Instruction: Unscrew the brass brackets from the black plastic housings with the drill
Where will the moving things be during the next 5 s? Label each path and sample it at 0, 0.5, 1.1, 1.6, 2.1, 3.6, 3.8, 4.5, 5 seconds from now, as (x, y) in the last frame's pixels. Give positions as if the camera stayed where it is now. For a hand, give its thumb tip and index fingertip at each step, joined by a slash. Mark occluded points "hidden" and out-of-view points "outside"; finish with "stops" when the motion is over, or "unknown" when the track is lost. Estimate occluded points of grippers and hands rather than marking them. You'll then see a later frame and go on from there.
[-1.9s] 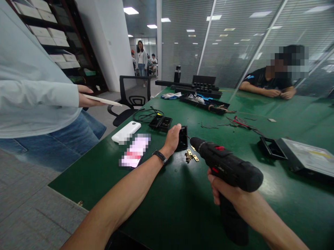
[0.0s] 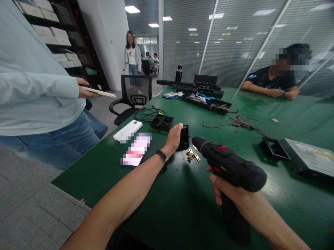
right hand: (208, 173)/(207, 169) (207, 173)/(206, 170) (206, 174)/(208, 171) (209, 174)/(209, 174) (209, 175)/(210, 178) (208, 174)/(208, 172) (208, 175)/(210, 176) stops

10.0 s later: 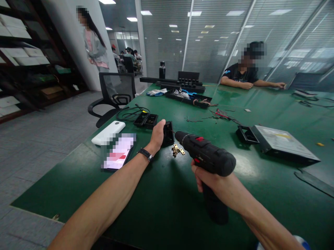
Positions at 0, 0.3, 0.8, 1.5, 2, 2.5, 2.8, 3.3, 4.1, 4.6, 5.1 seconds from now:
left hand: (164, 118)/(165, 127) (164, 119)/(163, 128) (164, 118)/(165, 127) (165, 119)/(165, 128) (164, 119)/(165, 127) (164, 119)/(164, 127) (164, 119)/(164, 127) (164, 119)/(165, 126) (168, 125)/(170, 123) (167, 132)/(170, 121) (166, 134)/(172, 121)

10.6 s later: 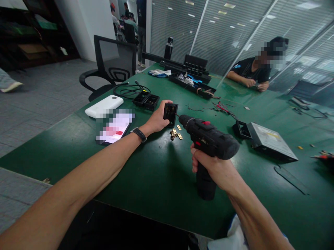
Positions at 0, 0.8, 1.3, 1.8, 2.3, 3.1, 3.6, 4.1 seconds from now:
left hand: (167, 122)/(172, 104) (167, 122)/(172, 104) (166, 122)/(172, 104) (167, 122)/(172, 104) (167, 122)/(172, 104) (170, 122)/(171, 96) (168, 122)/(173, 104) (168, 122)/(173, 105)
right hand: (188, 151)/(192, 153) (189, 151)/(191, 153) (189, 150)/(192, 152) (189, 151)/(192, 154) (189, 151)/(193, 155) (190, 150)/(189, 146) (190, 151)/(190, 148) (189, 150)/(192, 153)

